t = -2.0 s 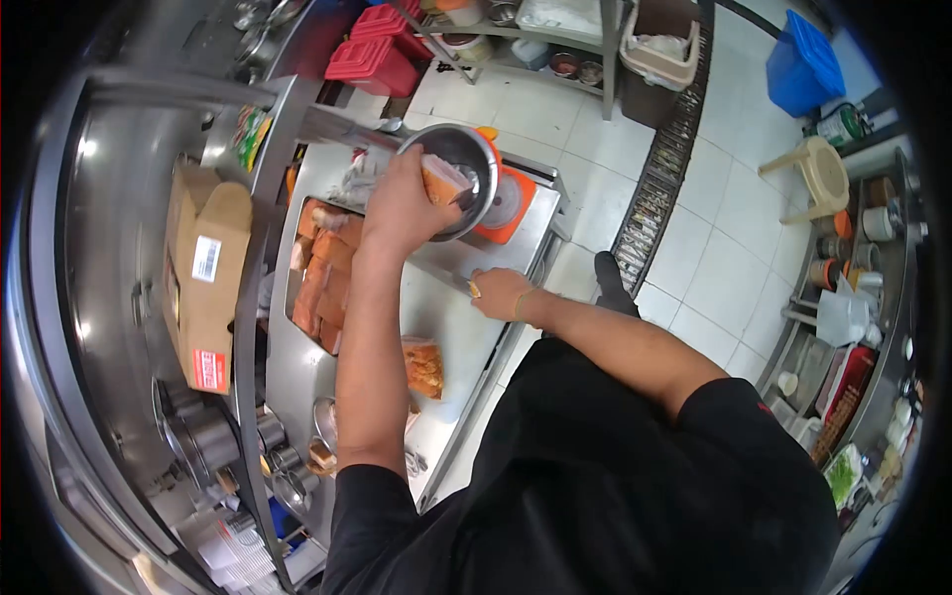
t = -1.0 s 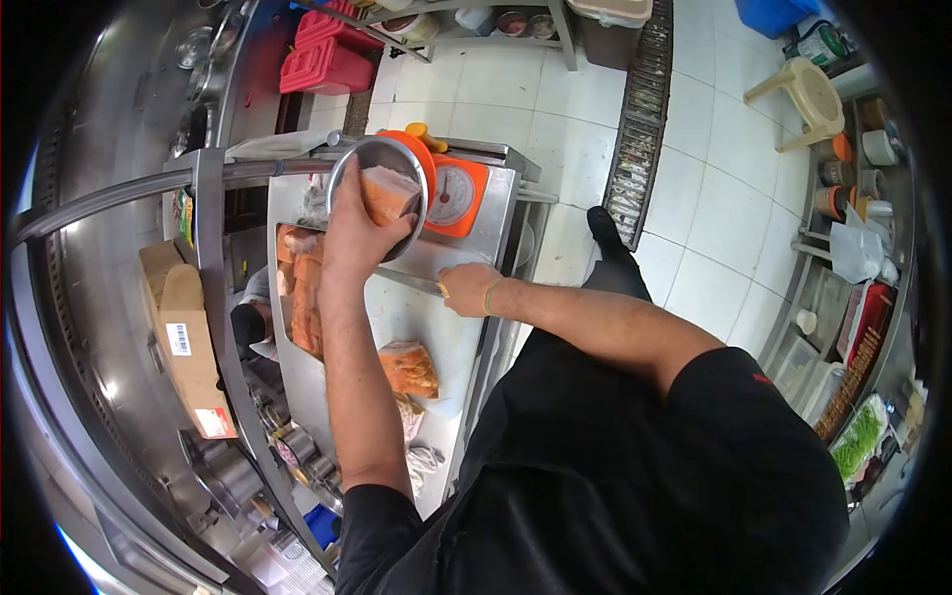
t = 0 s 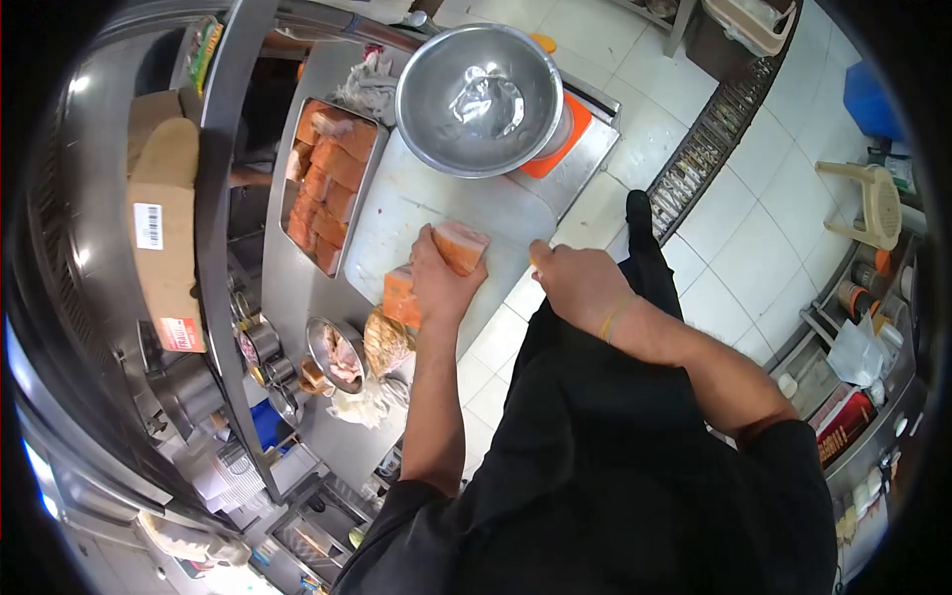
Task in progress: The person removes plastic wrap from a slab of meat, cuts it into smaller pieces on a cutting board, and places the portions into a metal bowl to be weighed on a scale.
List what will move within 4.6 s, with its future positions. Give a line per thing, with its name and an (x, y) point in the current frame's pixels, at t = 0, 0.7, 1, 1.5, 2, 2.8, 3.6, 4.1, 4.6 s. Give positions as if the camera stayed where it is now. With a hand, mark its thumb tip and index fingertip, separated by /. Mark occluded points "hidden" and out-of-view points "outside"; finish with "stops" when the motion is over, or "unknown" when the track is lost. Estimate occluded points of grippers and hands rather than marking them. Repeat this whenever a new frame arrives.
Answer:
kitchen knife with yellow handle: (469, 224) (472, 251) (460, 241) (461, 241) (431, 225) (453, 235) (460, 234) (489, 235) (488, 218)
small block of pork belly: (460, 245) (461, 246) (460, 246) (459, 244) (460, 246) (460, 245) (450, 242) (396, 275) (359, 307)
left hand: (480, 262)/(426, 225) (488, 261)/(434, 229) (481, 262)/(436, 231) (478, 260)/(433, 233) (480, 263)/(430, 234) (476, 264)/(430, 238) (471, 264)/(422, 233) (422, 288)/(380, 268) (386, 316)/(351, 304)
right hand: (540, 277)/(547, 260) (543, 305)/(547, 287) (528, 286)/(531, 274) (529, 288)/(532, 278) (497, 265)/(499, 256) (527, 283)/(529, 274) (530, 265)/(532, 253) (525, 264)/(530, 239) (534, 249)/(543, 221)

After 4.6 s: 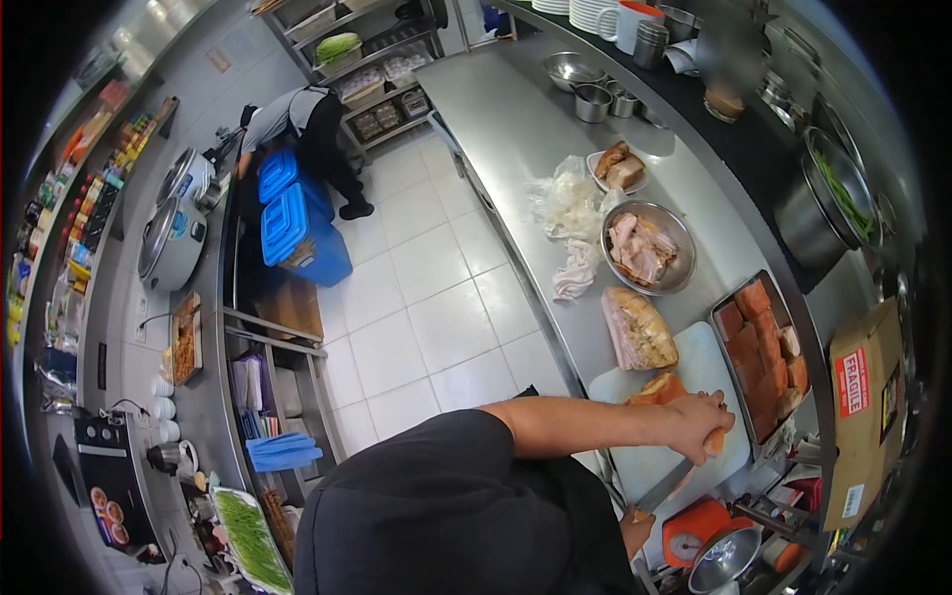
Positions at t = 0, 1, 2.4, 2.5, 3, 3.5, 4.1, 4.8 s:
kitchen knife with yellow handle: (666, 485) (673, 479) (680, 472) (680, 471) (679, 472) (678, 472) (676, 477) (679, 480)
small block of pork belly: (714, 439) (701, 423) (698, 415) (697, 415) (700, 415) (702, 427) (725, 450) (739, 394)
left hand: (695, 459)/(719, 430) (686, 445)/(706, 412) (681, 439)/(704, 401) (680, 438)/(702, 400) (685, 440)/(704, 402) (688, 449)/(708, 411) (710, 462)/(744, 438) (730, 413)/(754, 376)
right hand: (632, 505)/(642, 516) (636, 506)/(651, 515) (642, 490)/(660, 496) (642, 489)/(660, 494) (645, 483)/(664, 487) (641, 493)/(660, 496) (637, 508)/(647, 516) (638, 510)/(646, 518)

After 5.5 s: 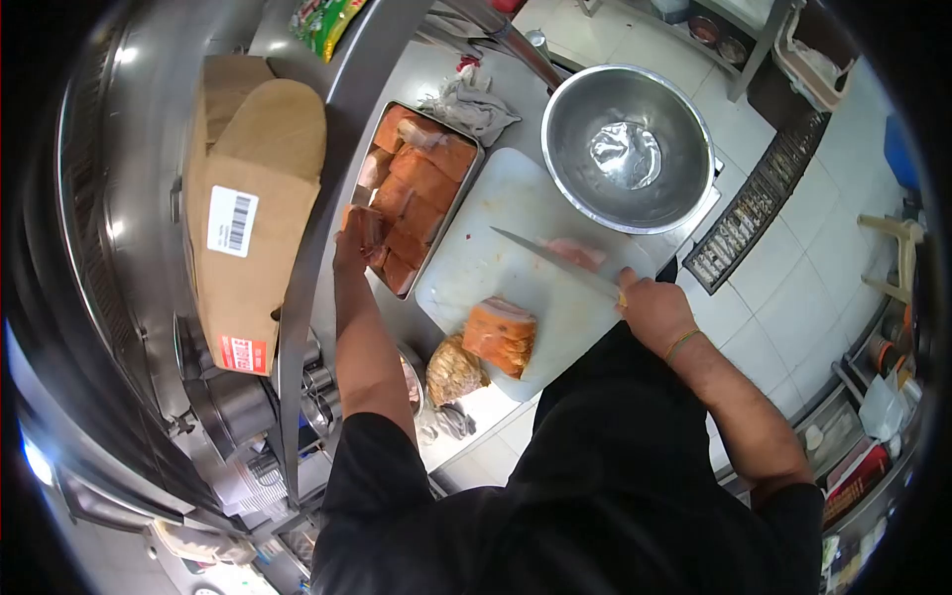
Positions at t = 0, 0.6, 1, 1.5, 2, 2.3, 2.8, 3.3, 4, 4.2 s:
kitchen knife with yellow handle: (565, 265) (564, 259) (573, 267) (574, 263) stops
small block of pork belly: (363, 228) (362, 220) (509, 206) (640, 147) (633, 150) (636, 148) (636, 144) (629, 144) (637, 149) (637, 151)
left hand: (355, 204)/(368, 222) (374, 216)/(362, 220) (528, 245)/(487, 175) (650, 185)/(613, 120) (653, 187)/(614, 103) (661, 184)/(621, 98) (653, 178)/(623, 90) (649, 174)/(614, 91) (654, 184)/(618, 89) (656, 185)/(621, 92)

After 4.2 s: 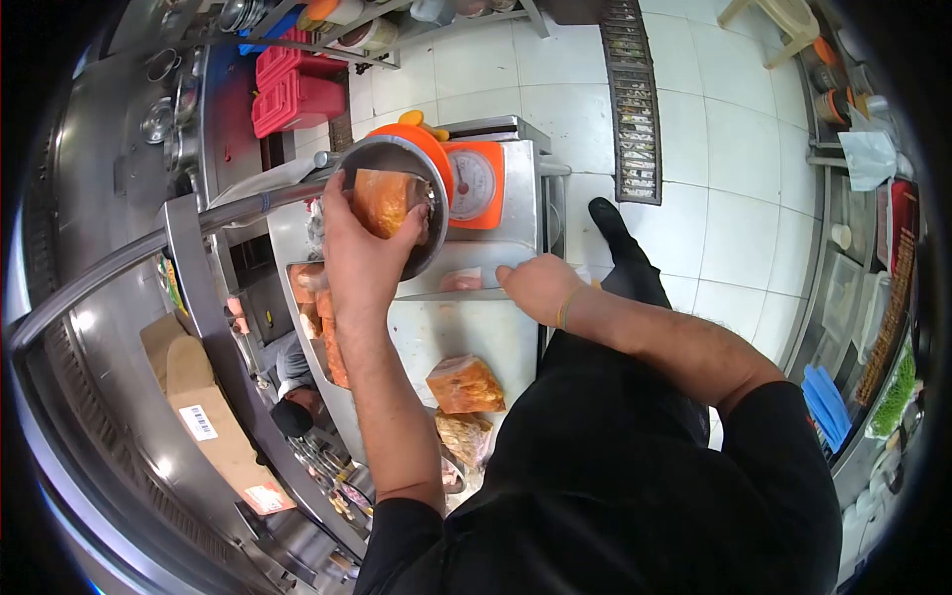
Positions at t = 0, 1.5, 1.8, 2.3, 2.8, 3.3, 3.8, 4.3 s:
kitchen knife with yellow handle: (457, 295) (452, 296) (452, 293) (455, 292) (455, 291) (453, 291) (452, 292) (500, 280)
small block of pork belly: (387, 202) (348, 362) (338, 379) (320, 349) (315, 352) (320, 346) (321, 345) hidden
left hand: (419, 210)/(345, 176) (347, 360)/(320, 358) (321, 371)/(316, 377) (312, 336)/(313, 344) (306, 339)/(314, 343) (297, 331)/(302, 338) (313, 330)/(301, 335) (391, 319)/(362, 310)
right hand: (519, 287)/(519, 281) (518, 304)/(516, 277) (519, 302)/(517, 276) (517, 302)/(518, 277) (515, 302)/(516, 277) (514, 303)/(516, 278) (513, 303)/(514, 279) (557, 321)/(574, 296)

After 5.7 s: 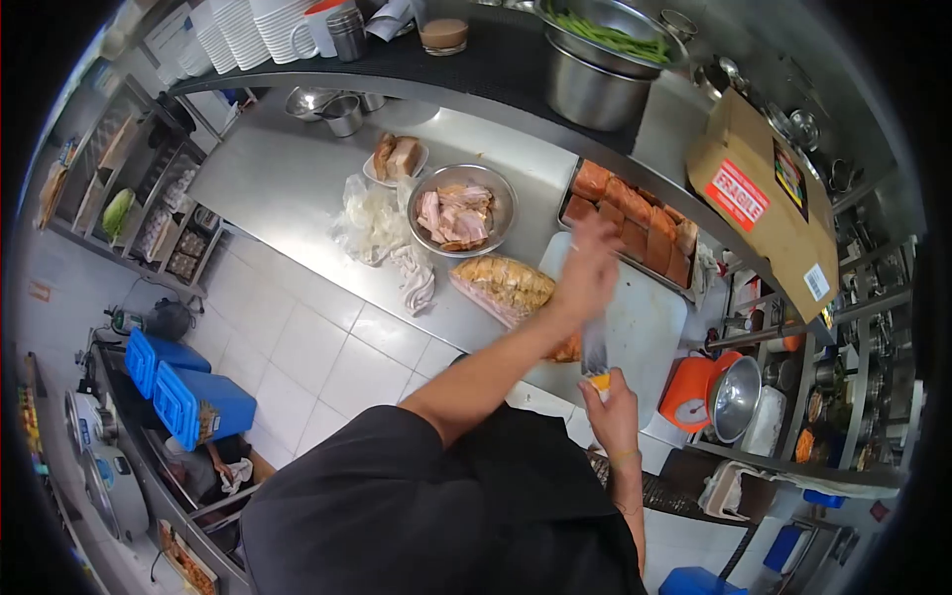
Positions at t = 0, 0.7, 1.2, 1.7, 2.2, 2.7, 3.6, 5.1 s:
kitchen knife with yellow handle: (593, 338) (632, 344) (619, 378) (614, 379) (643, 365) (620, 348) (618, 344) (612, 322)
large orange-skinned pork belly chunk: (565, 347) (565, 347) (583, 338) (604, 326) (612, 336) stops
left hand: (611, 260)/(617, 244) (542, 300)/(556, 271) (558, 358)/(595, 301) (590, 343)/(602, 287) (595, 345)/(625, 306) (596, 344)/(612, 307) stops
right hand: (581, 384)/(602, 382) (608, 390)/(624, 402) (591, 422)/(606, 430) (594, 420)/(609, 426) (616, 417)/(631, 423) (608, 410)/(622, 410) (609, 407)/(621, 406) (614, 381)/(620, 377)

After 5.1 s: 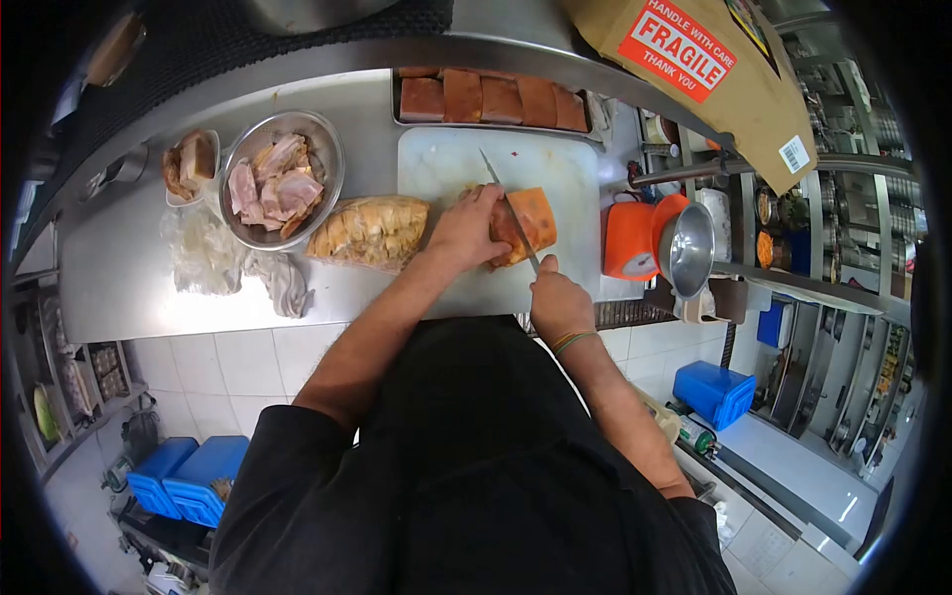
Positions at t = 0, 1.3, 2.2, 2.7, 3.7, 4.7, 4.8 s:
kitchen knife with yellow handle: (513, 217) (524, 244) (519, 244) (520, 238) (523, 241) (530, 266) (531, 267)
large orange-skinned pork belly chunk: (519, 226) (522, 248) (522, 248) (522, 248) (522, 248) (536, 251) (545, 246)
left hand: (504, 249)/(498, 196) (578, 203)/(584, 178) (573, 202)/(575, 183) (568, 201)/(575, 186) (571, 212)/(581, 193) (488, 260)/(510, 244) (484, 266)/(502, 244)
right hand: (544, 287)/(548, 278) (544, 302)/(546, 294) (543, 294)/(546, 285) (538, 297)/(541, 288) (533, 292)/(536, 284) (545, 330)/(556, 323) (545, 331)/(556, 323)

